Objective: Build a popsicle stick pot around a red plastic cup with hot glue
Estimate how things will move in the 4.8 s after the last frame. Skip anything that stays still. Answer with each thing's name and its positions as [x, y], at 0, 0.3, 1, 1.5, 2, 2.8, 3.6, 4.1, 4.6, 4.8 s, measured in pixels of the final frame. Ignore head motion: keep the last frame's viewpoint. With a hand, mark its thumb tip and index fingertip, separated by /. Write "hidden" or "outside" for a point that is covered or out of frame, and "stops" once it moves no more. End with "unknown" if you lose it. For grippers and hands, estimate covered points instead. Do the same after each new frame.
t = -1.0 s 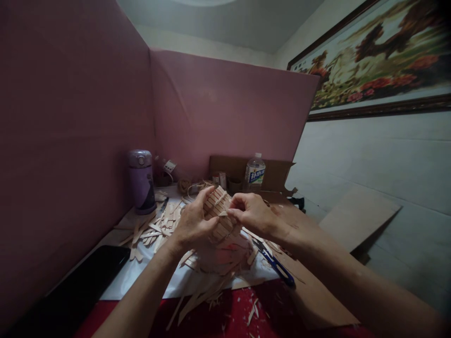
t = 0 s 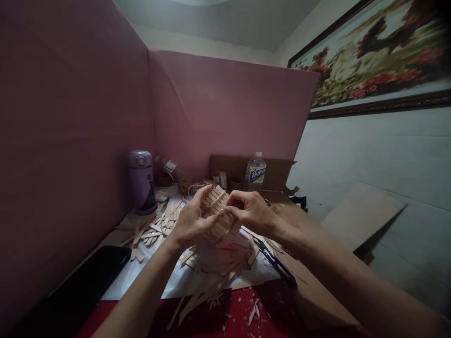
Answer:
left hand: [222, 213]/[216, 187] [221, 215]/[217, 187] [220, 214]/[216, 187] [220, 214]/[214, 188] [218, 213]/[210, 187] [217, 211]/[207, 187] [217, 211]/[209, 197] stops
right hand: [228, 209]/[225, 211] [228, 208]/[228, 211] [227, 205]/[227, 208] [226, 207]/[227, 211] [239, 196]/[239, 201] [222, 235]/[236, 199] [228, 228]/[237, 210] stops

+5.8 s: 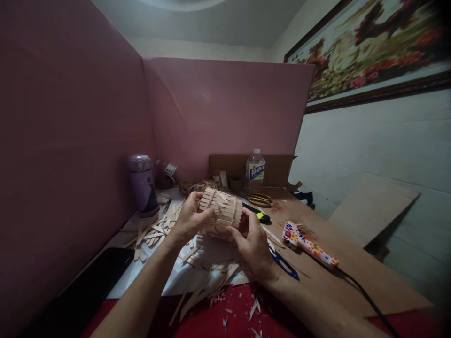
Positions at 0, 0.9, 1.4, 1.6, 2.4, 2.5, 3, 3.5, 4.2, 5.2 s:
left hand: [219, 207]/[209, 199] [219, 207]/[209, 198] [214, 203]/[209, 199] [211, 199]/[208, 199] [214, 203]/[209, 208] [213, 202]/[208, 207] [215, 204]/[209, 208] [191, 193]/[186, 196] [206, 198]/[202, 190] [216, 213]/[210, 200]

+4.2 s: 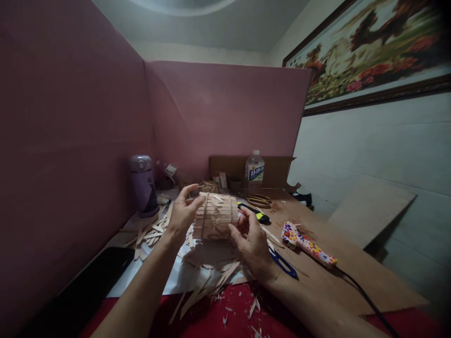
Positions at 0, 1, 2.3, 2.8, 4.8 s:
left hand: [206, 198]/[202, 190] [216, 213]/[210, 199] [216, 213]/[212, 200] [217, 213]/[211, 200] [178, 197]/[180, 194]

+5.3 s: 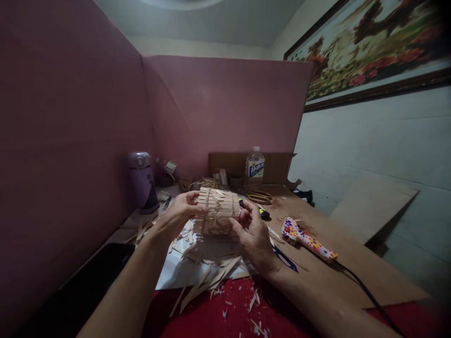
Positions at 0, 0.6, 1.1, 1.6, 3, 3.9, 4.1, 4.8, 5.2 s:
left hand: [212, 208]/[213, 196] [212, 214]/[221, 198] [213, 213]/[220, 198] [214, 204]/[218, 195] [225, 215]/[226, 196] [226, 212]/[224, 196] stops
right hand: [232, 218]/[240, 202] [230, 221]/[238, 203] [231, 221]/[238, 202] [230, 220]/[237, 204] [223, 232]/[240, 196] stops

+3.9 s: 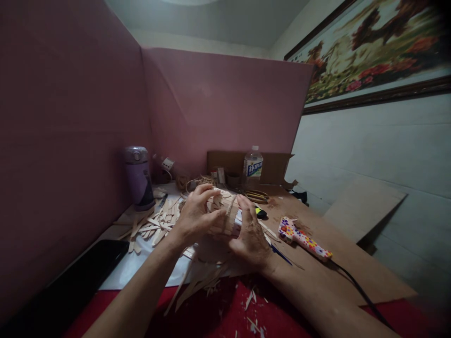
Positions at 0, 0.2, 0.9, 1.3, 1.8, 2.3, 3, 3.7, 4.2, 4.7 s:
left hand: [224, 210]/[223, 194] [224, 211]/[223, 194] [224, 209]/[224, 194] [224, 208]/[223, 193] [221, 214]/[221, 203] [223, 214]/[222, 201] [229, 205]/[224, 204] [224, 193]/[217, 207] [223, 191]/[217, 205] [225, 193]/[218, 209]
right hand: [222, 230]/[238, 194] [224, 230]/[238, 194] [225, 228]/[237, 195] [223, 228]/[237, 195] [221, 231]/[238, 192] [240, 214]/[239, 209] [237, 216]/[234, 220] [242, 216]/[240, 219] [236, 215]/[234, 217] [241, 218]/[235, 221]

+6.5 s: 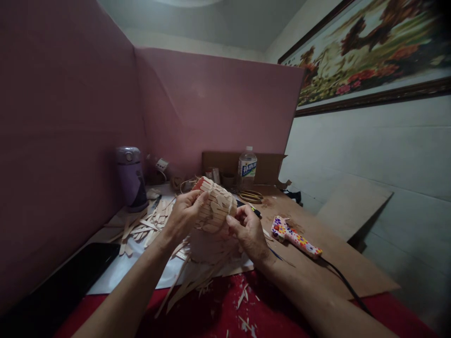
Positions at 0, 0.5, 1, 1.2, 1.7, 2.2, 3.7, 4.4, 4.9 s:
popsicle stick pot with red cup inside: [214, 207] [216, 205] [213, 205] [208, 205] [213, 196] [226, 190] stops
left hand: [214, 193]/[210, 206] [213, 197]/[208, 211] [214, 202]/[205, 217] [216, 207]/[208, 220] [198, 189]/[197, 173] [199, 195]/[202, 180] [205, 195]/[212, 202] [191, 197]/[198, 208] [199, 199]/[199, 216]
right hand: [227, 216]/[237, 218] [231, 211]/[240, 222] [230, 206]/[228, 211] [224, 212]/[218, 211] [232, 211]/[226, 210] [237, 209]/[240, 207] unknown

